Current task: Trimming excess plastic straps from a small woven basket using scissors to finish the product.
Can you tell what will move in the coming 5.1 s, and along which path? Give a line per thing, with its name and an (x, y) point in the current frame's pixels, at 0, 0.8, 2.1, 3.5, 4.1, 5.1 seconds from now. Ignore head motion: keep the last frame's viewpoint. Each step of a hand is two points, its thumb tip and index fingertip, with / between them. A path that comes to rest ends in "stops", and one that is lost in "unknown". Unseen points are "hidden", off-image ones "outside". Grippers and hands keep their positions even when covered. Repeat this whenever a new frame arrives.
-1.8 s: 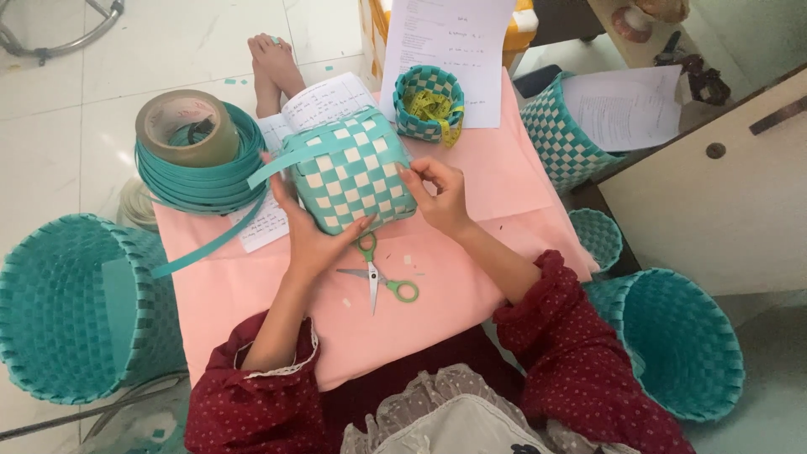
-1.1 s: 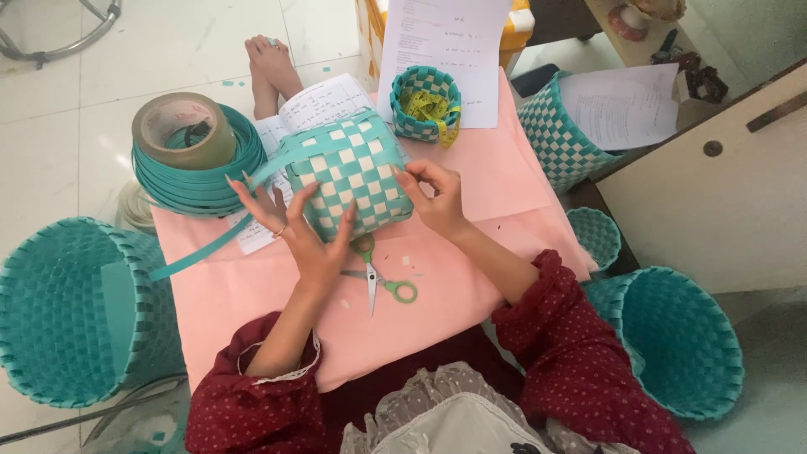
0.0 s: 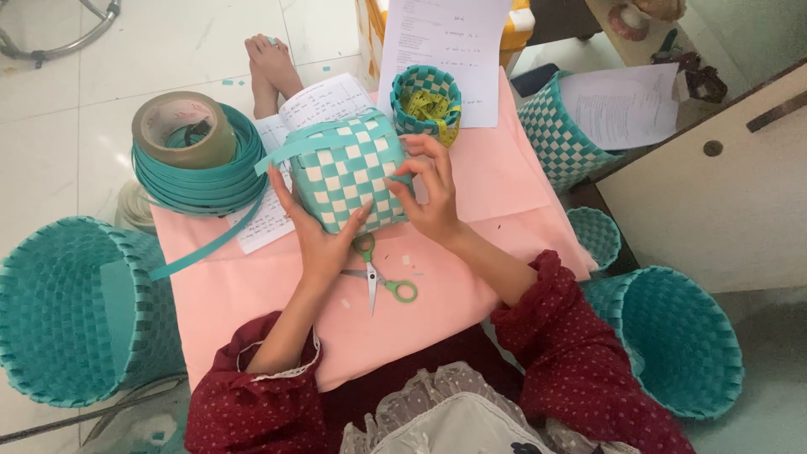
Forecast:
left hand: (371, 206)/(274, 171) (373, 206)/(267, 171) (376, 205)/(273, 168) (364, 204)/(260, 183) (372, 210)/(330, 185) (370, 203)/(351, 196)
right hand: (387, 178)/(397, 174) (393, 175)/(403, 175) (397, 185)/(411, 187) (403, 174)/(401, 165) (391, 187)/(401, 190) (387, 201)/(395, 198)

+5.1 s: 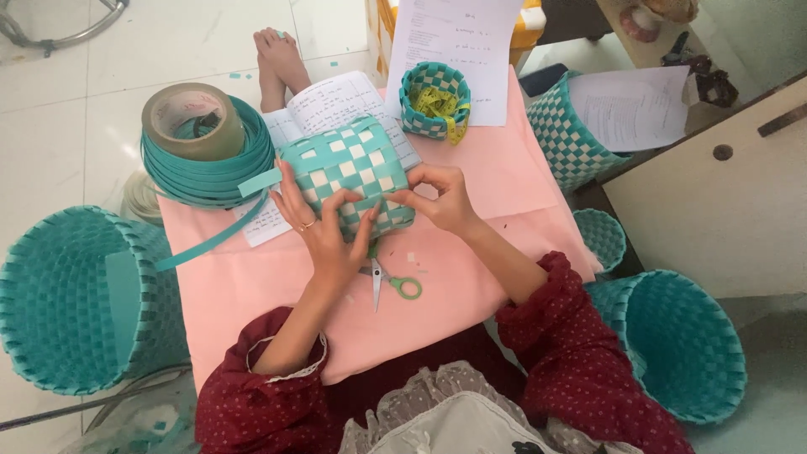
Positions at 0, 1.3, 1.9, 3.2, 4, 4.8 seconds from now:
left hand: (376, 200)/(356, 192) (381, 203)/(363, 192) (368, 190)/(362, 193) (373, 195)/(370, 200) (364, 186)/(363, 192) (358, 181)/(357, 188)
right hand: (393, 197)/(401, 195) (395, 197)/(403, 194) (392, 195)/(398, 192) (392, 200)/(400, 197) (400, 190)/(403, 184) (382, 295)/(372, 262)

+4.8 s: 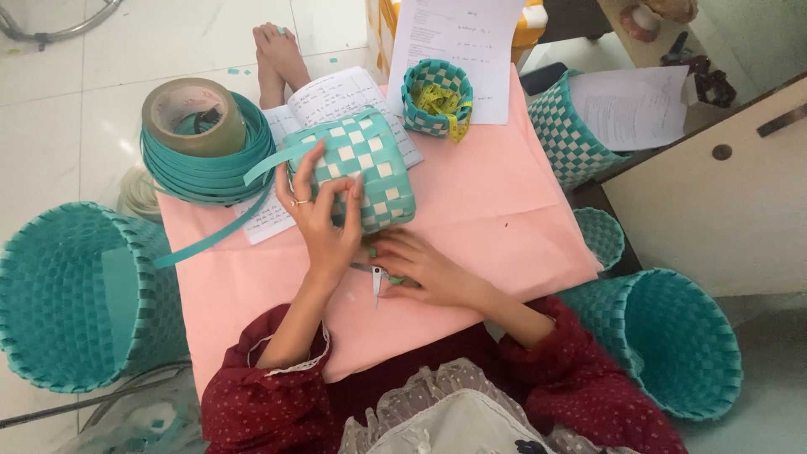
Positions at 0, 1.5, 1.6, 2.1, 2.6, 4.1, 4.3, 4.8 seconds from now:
green-handled scissors: (378, 271) (417, 282) (417, 277) (394, 250) (382, 237) stops
right hand: (382, 293)/(372, 260) (446, 288)/(429, 269) (445, 284)/(425, 265) (393, 282)/(389, 245) (378, 266)/(376, 237) (373, 259)/(372, 238) (372, 263)/(374, 241) (368, 257)/(370, 239)

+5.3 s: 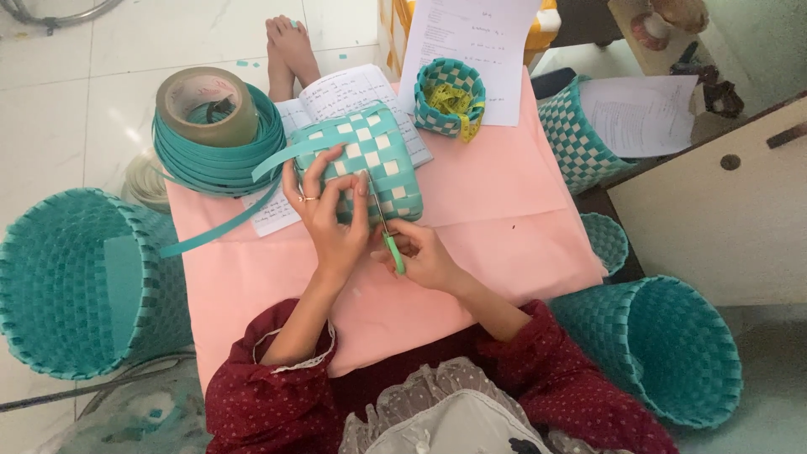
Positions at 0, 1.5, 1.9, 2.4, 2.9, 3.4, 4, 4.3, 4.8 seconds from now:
green-handled scissors: (386, 230) (387, 226) (390, 229) (389, 226) (389, 224) (388, 222) (390, 222) (388, 224) (470, 220)
right hand: (377, 256)/(378, 236) (379, 255)/(380, 234) (379, 255)/(383, 235) (384, 252)/(383, 231) (383, 253)/(382, 232) (385, 251)/(384, 231) (386, 250)/(383, 229) (384, 251)/(383, 228) (421, 235)/(440, 209)

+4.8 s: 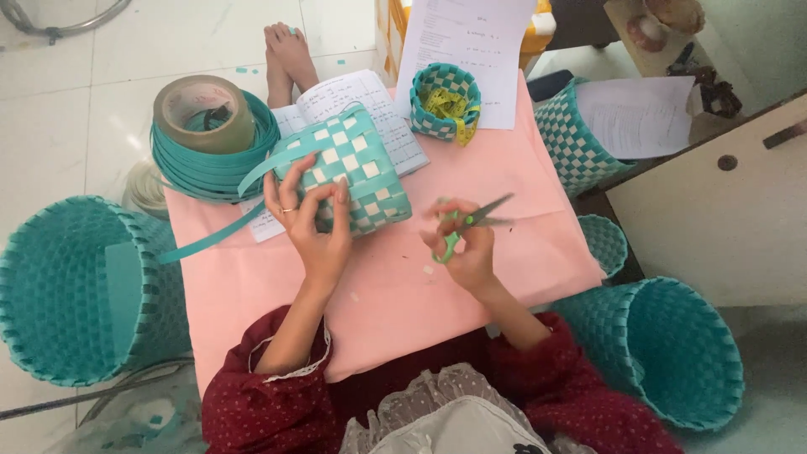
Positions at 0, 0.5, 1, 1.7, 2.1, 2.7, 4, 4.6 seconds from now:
teal and white checkered basket with loose straps: (343, 172) (366, 198) (358, 226) (358, 254) (347, 288) (350, 298) stops
green-handled scissors: (467, 222) (450, 164) (394, 131) (379, 173) (378, 185) (370, 218) stops
left hand: (347, 179)/(346, 190) (360, 206)/(352, 199) (154, 205)/(158, 170) (342, 193)/(345, 184) (331, 193)/(336, 205) (333, 207)/(337, 224) (339, 208)/(346, 224) (337, 203)/(344, 219)
right hand: (418, 238)/(437, 212) (414, 186)/(427, 166) (383, 159)/(382, 145) (365, 188)/(364, 187) (375, 214)/(362, 187) (378, 255)/(351, 215) (376, 247)/(366, 224) (380, 241)/(372, 227)

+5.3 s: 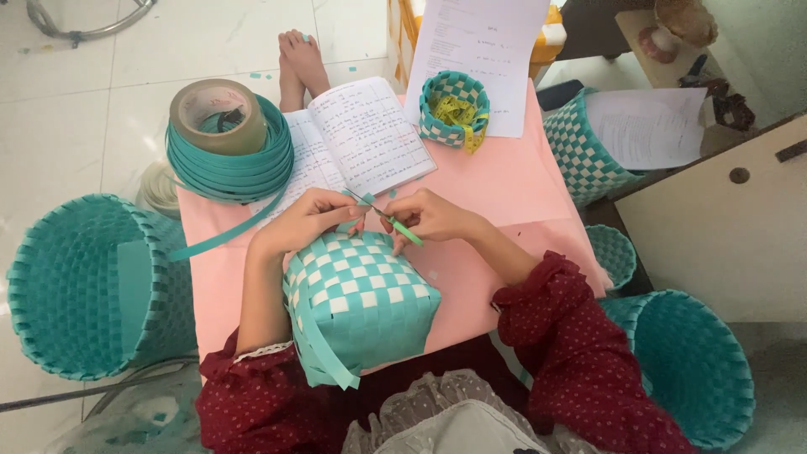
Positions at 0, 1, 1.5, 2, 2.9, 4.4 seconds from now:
green-handled scissors: (387, 218) (396, 219) (395, 217) (395, 214) (396, 213) (394, 176)
left hand: (361, 210)/(362, 228) (374, 213)/(374, 232) (376, 211)/(365, 236) (367, 207)/(362, 230) (366, 208)/(369, 224) (369, 204)/(364, 190)
right hand: (391, 250)/(388, 234) (398, 241)/(387, 224) (395, 242)/(387, 225) (388, 233)/(398, 226) (391, 230)/(404, 226) (382, 215)/(366, 205)

